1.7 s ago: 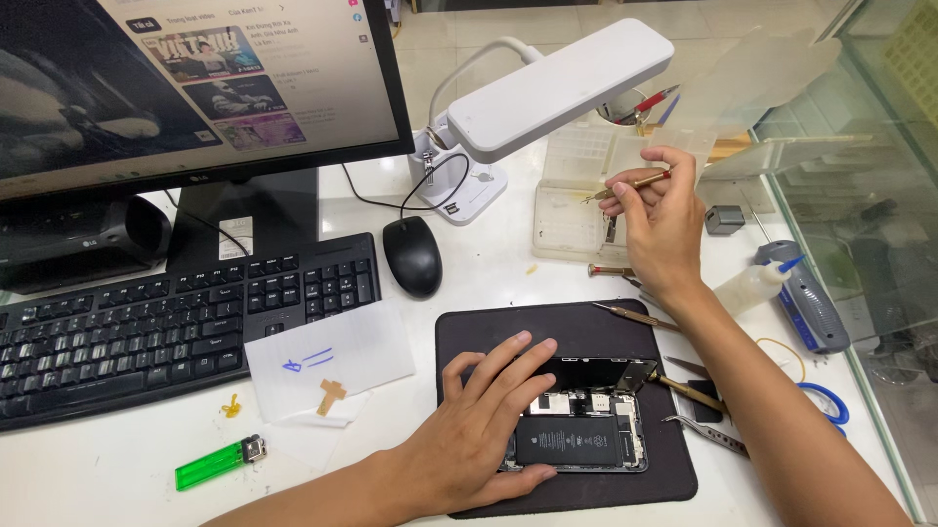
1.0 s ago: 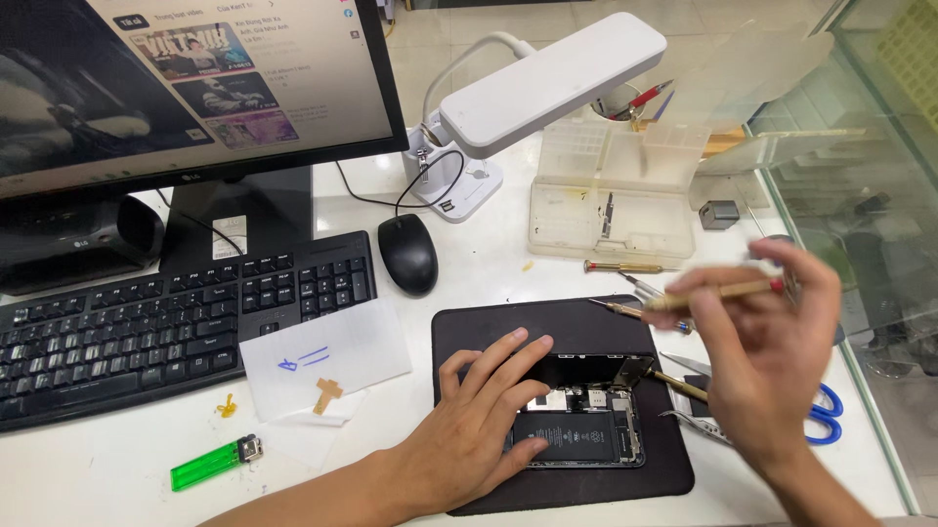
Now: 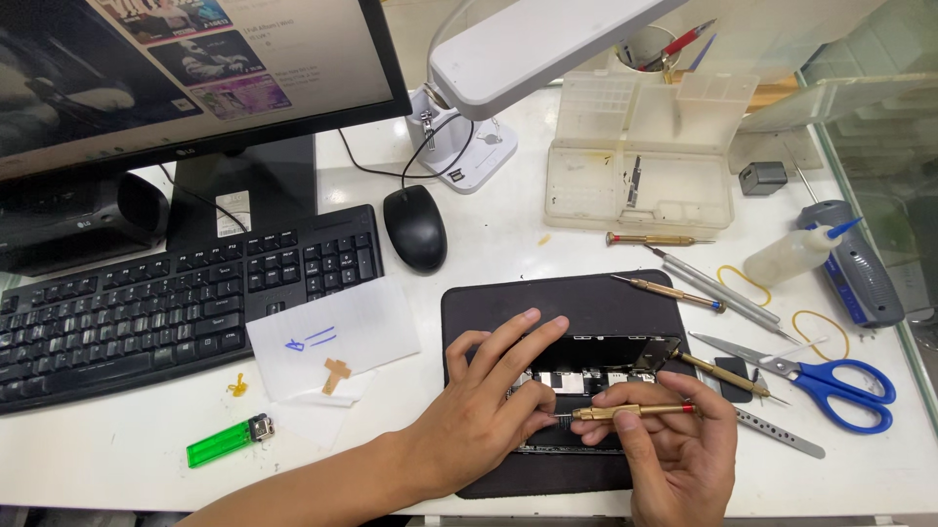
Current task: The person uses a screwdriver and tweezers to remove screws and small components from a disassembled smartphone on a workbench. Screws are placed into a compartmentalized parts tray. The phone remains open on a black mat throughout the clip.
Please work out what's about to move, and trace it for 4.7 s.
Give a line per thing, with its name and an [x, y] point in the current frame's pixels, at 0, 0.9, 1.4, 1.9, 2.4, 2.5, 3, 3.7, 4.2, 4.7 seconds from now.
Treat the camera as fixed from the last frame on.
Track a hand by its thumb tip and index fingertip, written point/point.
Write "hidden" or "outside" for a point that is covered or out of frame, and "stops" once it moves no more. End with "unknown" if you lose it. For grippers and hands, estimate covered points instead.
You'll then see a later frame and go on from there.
brass screwdriver with red-ringed cap: [627, 411] [624, 408] [624, 408] [648, 388] [623, 366] [623, 366] [626, 363] [596, 358] [587, 355] [587, 359]
left hand: [550, 420]/[537, 409] [549, 418]/[526, 411] [548, 419]/[525, 410] [564, 478]/[557, 357] [547, 428]/[554, 346] [547, 426]/[554, 345] stops
right hand: [628, 411]/[665, 369] [627, 405]/[662, 367] [625, 404]/[659, 365] [629, 390]/[677, 352] [605, 379]/[624, 332] [603, 378]/[622, 331] [604, 376]/[627, 325] [607, 380]/[588, 332] [599, 378]/[583, 337] [591, 375]/[583, 336]

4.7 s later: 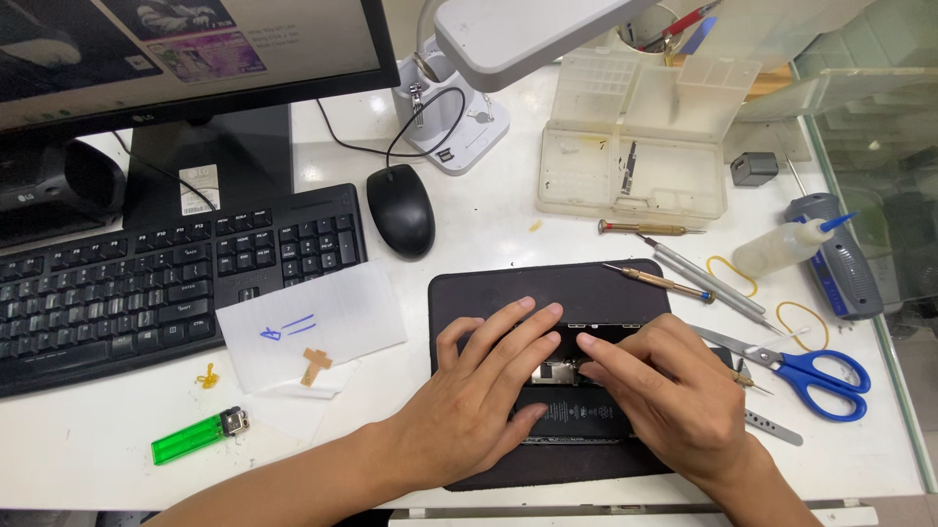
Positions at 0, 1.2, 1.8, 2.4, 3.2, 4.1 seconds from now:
brass screwdriver with red-ringed cap: [588, 353] [606, 428] [600, 426] [756, 320] [580, 149] [607, 137]
right hand: [589, 369]/[585, 330] [613, 436]/[595, 396] [606, 431]/[588, 384] [698, 283]/[699, 263] [570, 157]/[569, 149] [575, 158]/[596, 147]

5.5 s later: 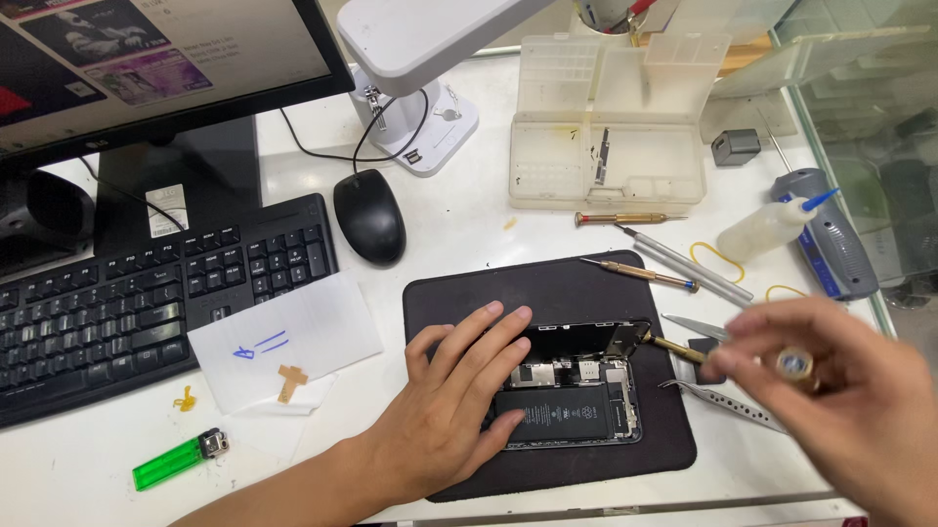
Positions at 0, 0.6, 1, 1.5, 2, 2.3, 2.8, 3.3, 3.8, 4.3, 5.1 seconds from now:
brass screwdriver with red-ringed cap: [788, 366] [692, 458] [704, 455] [688, 410] [679, 384] [702, 399] [728, 454] [683, 487] [620, 490] [610, 459] [624, 467]
opened smartphone: [563, 392] [555, 408] [552, 403] [556, 404] [557, 401] [554, 401] [552, 401] stops
small metal bracket: hidden hidden [653, 394] [647, 387] [651, 412] [653, 427] [657, 452] [622, 445] [596, 425] [576, 407] [581, 399]
left hand: [514, 422]/[521, 346] [518, 384]/[523, 353] [521, 372]/[519, 359] stops
right hand: [723, 356]/[727, 329] [692, 461]/[662, 426] [698, 460]/[671, 431] [671, 415]/[660, 386] [655, 401]/[669, 385] [684, 403]/[678, 362] [680, 460]/[669, 447] [647, 471]/[629, 442] [632, 458]/[601, 424] [611, 431]/[583, 400] [595, 436]/[599, 411]

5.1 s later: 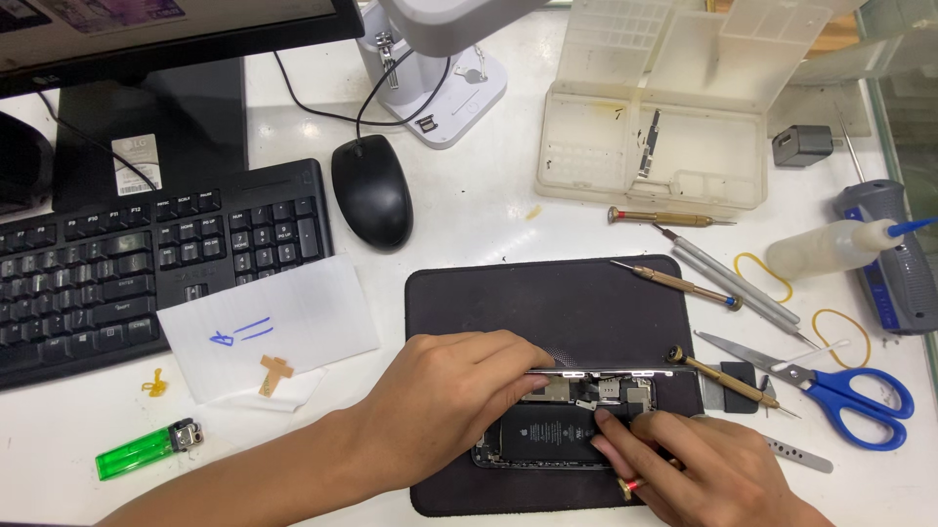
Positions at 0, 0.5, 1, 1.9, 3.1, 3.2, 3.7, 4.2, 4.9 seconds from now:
brass screwdriver with red-ringed cap: [633, 486] [633, 461] [634, 446] [629, 444] [626, 450] [625, 446] [635, 462] [792, 464] [689, 407]
small metal bracket: [589, 405] [594, 389] [593, 383] hidden hidden hidden hidden hidden [588, 404]
right hand: [603, 449]/[610, 424] [610, 435]/[602, 394] [612, 428]/[600, 388] [605, 431]/[596, 396] [596, 416]/[602, 394] [595, 414]/[602, 393] [625, 436]/[615, 406] [817, 441]/[758, 440] [647, 402]/[727, 385]

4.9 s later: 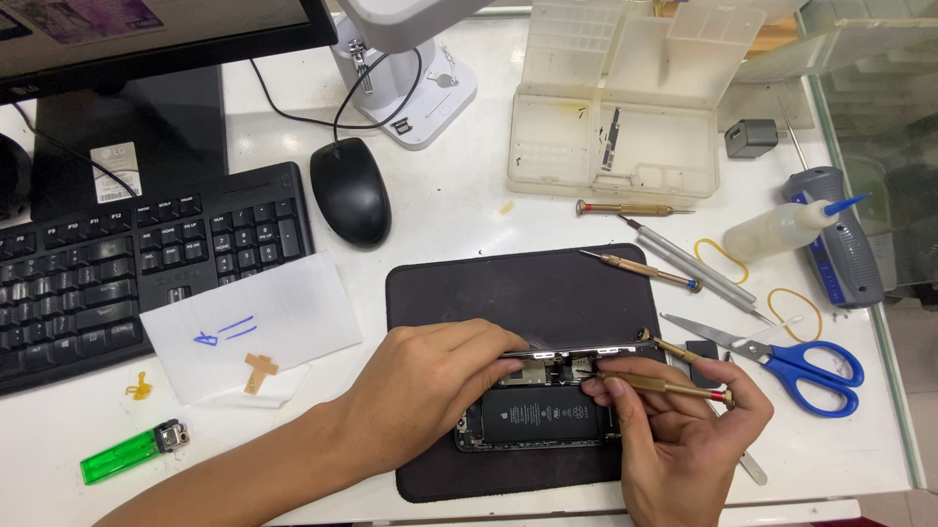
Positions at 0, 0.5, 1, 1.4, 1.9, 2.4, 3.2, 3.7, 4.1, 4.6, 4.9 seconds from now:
brass screwdriver with red-ringed cap: [660, 385] [654, 381] [672, 396] [643, 414] [635, 414] [646, 415] [629, 401] [640, 410] stops
right hand: [622, 382]/[693, 362] [620, 380]/[685, 362] [643, 388]/[707, 383] [623, 405]/[676, 403] [616, 406]/[667, 401] [628, 405]/[681, 402] [618, 395]/[661, 394] [638, 400]/[682, 406] [644, 404]/[684, 408] [639, 403]/[679, 403] [642, 400]/[681, 400]

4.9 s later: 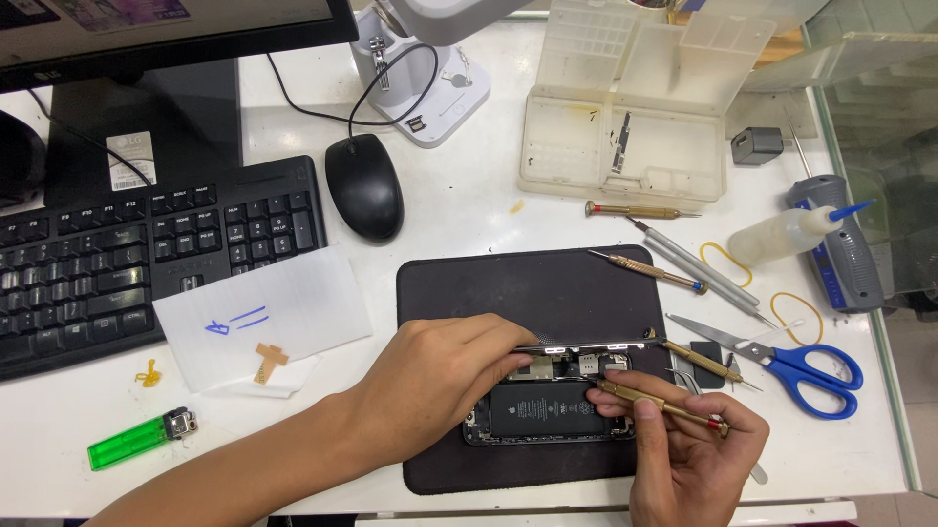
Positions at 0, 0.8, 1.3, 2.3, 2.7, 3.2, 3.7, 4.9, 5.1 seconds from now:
brass screwdriver with red-ringed cap: [654, 405] [724, 439] [597, 423] [591, 430] [588, 432] [586, 436] [596, 429] [583, 434] [582, 436]
right hand: [651, 396]/[690, 396] [726, 422]/[780, 395] [590, 417]/[591, 377] [583, 420]/[579, 381] [579, 418]/[577, 381] [573, 421]/[570, 384] [584, 416]/[584, 377] [587, 427]/[572, 373] [584, 426]/[571, 373]

